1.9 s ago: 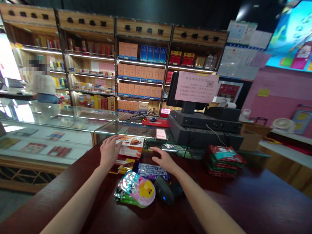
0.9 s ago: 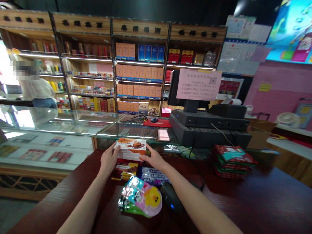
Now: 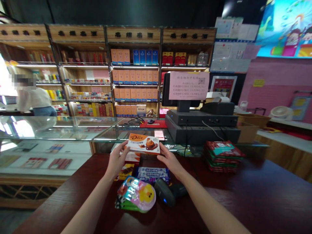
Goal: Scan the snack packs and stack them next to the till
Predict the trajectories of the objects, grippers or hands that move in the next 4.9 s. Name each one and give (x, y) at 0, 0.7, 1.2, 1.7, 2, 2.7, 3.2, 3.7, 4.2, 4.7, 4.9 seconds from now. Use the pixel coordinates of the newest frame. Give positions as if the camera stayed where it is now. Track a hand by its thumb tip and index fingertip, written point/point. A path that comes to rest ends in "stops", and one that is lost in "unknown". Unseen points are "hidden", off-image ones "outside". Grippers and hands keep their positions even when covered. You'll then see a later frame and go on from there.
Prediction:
white and orange Dove chocolate box: (144, 144) (168, 149) (167, 151) (169, 153) (169, 155) (160, 155) (160, 160) (163, 159) (159, 158) (154, 157) (154, 157)
left hand: (128, 148)/(128, 142) (154, 154)/(152, 147) (154, 158)/(152, 150) (159, 162)/(154, 148) (161, 169)/(148, 142) (161, 163)/(149, 147) (167, 166)/(155, 152) (161, 164)/(161, 154) (153, 161)/(155, 156) (150, 160)/(151, 155) (149, 160)/(150, 155)
right hand: (156, 156)/(157, 141) (184, 162)/(184, 148) (184, 162)/(184, 150) (183, 164)/(183, 151) (182, 165)/(181, 153) (177, 170)/(175, 155) (168, 170)/(167, 161) (174, 165)/(170, 159) (177, 166)/(171, 156) (183, 197)/(173, 181) (182, 200)/(172, 181)

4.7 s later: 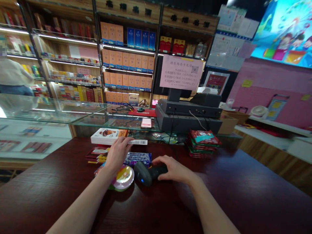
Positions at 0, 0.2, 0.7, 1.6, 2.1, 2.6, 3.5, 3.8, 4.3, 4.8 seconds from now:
white and orange Dove chocolate box: (137, 142) (136, 142) (136, 141) (137, 141) (137, 142) (137, 142) (136, 142) (137, 142) (139, 142) (149, 143)
black handheld barcode scanner: (149, 173) (148, 173) (147, 173) (162, 152) (161, 154) (159, 155) (142, 175) (142, 176) (145, 175) (145, 175)
right hand: (160, 178)/(153, 164) (159, 180)/(151, 164) (156, 181)/(151, 166) (167, 162)/(163, 150) (166, 164)/(163, 154) (165, 167)/(161, 154) (150, 188)/(143, 168) (147, 186)/(143, 167) (157, 157)/(154, 149) (165, 147)/(165, 141)

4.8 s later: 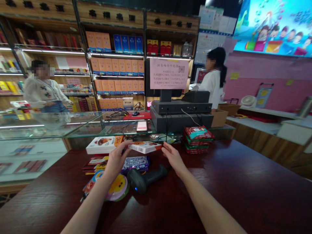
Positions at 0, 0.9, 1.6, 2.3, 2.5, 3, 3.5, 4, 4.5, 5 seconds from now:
white and orange Dove chocolate box: (145, 146) (146, 142) (148, 142) (147, 145) (148, 146) (153, 146) (169, 146) (174, 149) (168, 148) (170, 147)
left hand: (130, 148)/(132, 143) (125, 146)/(129, 139) (134, 153)/(131, 139) (134, 155)/(132, 138) (135, 154)/(133, 138) (141, 152)/(139, 136) (155, 159)/(158, 153) (164, 163)/(164, 156) (158, 155)/(158, 153) (163, 154)/(164, 151)
right hand: (161, 147)/(161, 142) (162, 148)/(165, 145) (163, 149)/(165, 139) (163, 157)/(165, 136) (164, 159)/(164, 137) (167, 160)/(167, 137) (181, 159)/(183, 139) (186, 161)/(188, 144) (181, 158)/(179, 148) (183, 155)/(178, 151)

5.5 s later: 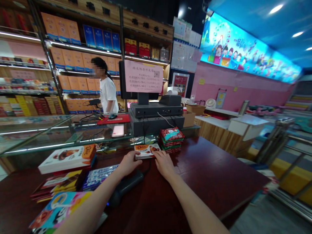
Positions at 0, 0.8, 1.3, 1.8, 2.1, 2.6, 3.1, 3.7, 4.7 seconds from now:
white and orange Dove chocolate box: (147, 151) (148, 150) (151, 148) (157, 147) stops
left hand: (140, 162)/(140, 155) (143, 161)/(142, 154) (146, 160)/(146, 153) (152, 159)/(153, 152) (156, 160)/(155, 153) (157, 163)/(155, 155) (150, 164)/(154, 157) (146, 164)/(152, 158) (145, 161)/(150, 156)
right hand: (157, 159)/(151, 151) (156, 161)/(151, 153) (158, 159)/(154, 152) (163, 157)/(159, 151) stops

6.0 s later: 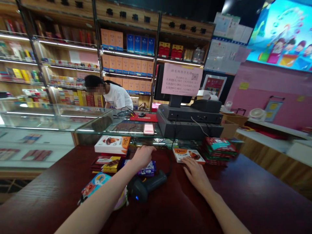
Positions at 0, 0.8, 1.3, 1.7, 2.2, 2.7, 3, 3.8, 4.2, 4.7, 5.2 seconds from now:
white and orange Dove chocolate box: (113, 144) (113, 144) (113, 144) (113, 144) (118, 144) (141, 143) (149, 142) (149, 145) (150, 146) (146, 150) (139, 153)
left hand: (149, 155)/(156, 151) (115, 146)/(119, 141) (106, 146)/(103, 139) (104, 147)/(99, 140) (103, 144)/(102, 140) (124, 144)/(124, 139) (133, 147)/(133, 141) (134, 152)/(131, 144) (135, 153)/(135, 144) (134, 152)/(137, 148) (136, 155)/(137, 151)
right hand: (186, 167)/(181, 160) (152, 156)/(148, 151) (134, 152)/(132, 144) (127, 154)/(127, 140) (132, 157)/(131, 144) (153, 158)/(153, 145) (161, 159)/(163, 145) (164, 159)/(163, 148) (163, 159)/(164, 150) (159, 162)/(160, 155) (160, 162)/(158, 152)

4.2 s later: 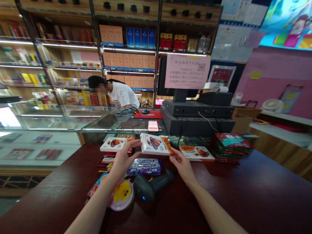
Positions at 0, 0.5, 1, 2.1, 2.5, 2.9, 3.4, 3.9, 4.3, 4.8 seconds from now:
white and orange Dove chocolate box: (156, 144) (151, 149) (144, 152) (147, 153) (147, 153) (148, 152) stops
left hand: (140, 152)/(139, 142) (138, 151)/(141, 147) (141, 154)/(141, 150) (137, 156)/(137, 151) stops
right hand: (169, 157)/(170, 148) (166, 160)/(165, 153) (166, 161)/(164, 150) (160, 167)/(154, 160) (160, 167)/(154, 159) (160, 167)/(154, 159) (160, 167)/(154, 158) (163, 166)/(157, 158) (167, 164)/(160, 157) (161, 195)/(153, 175)

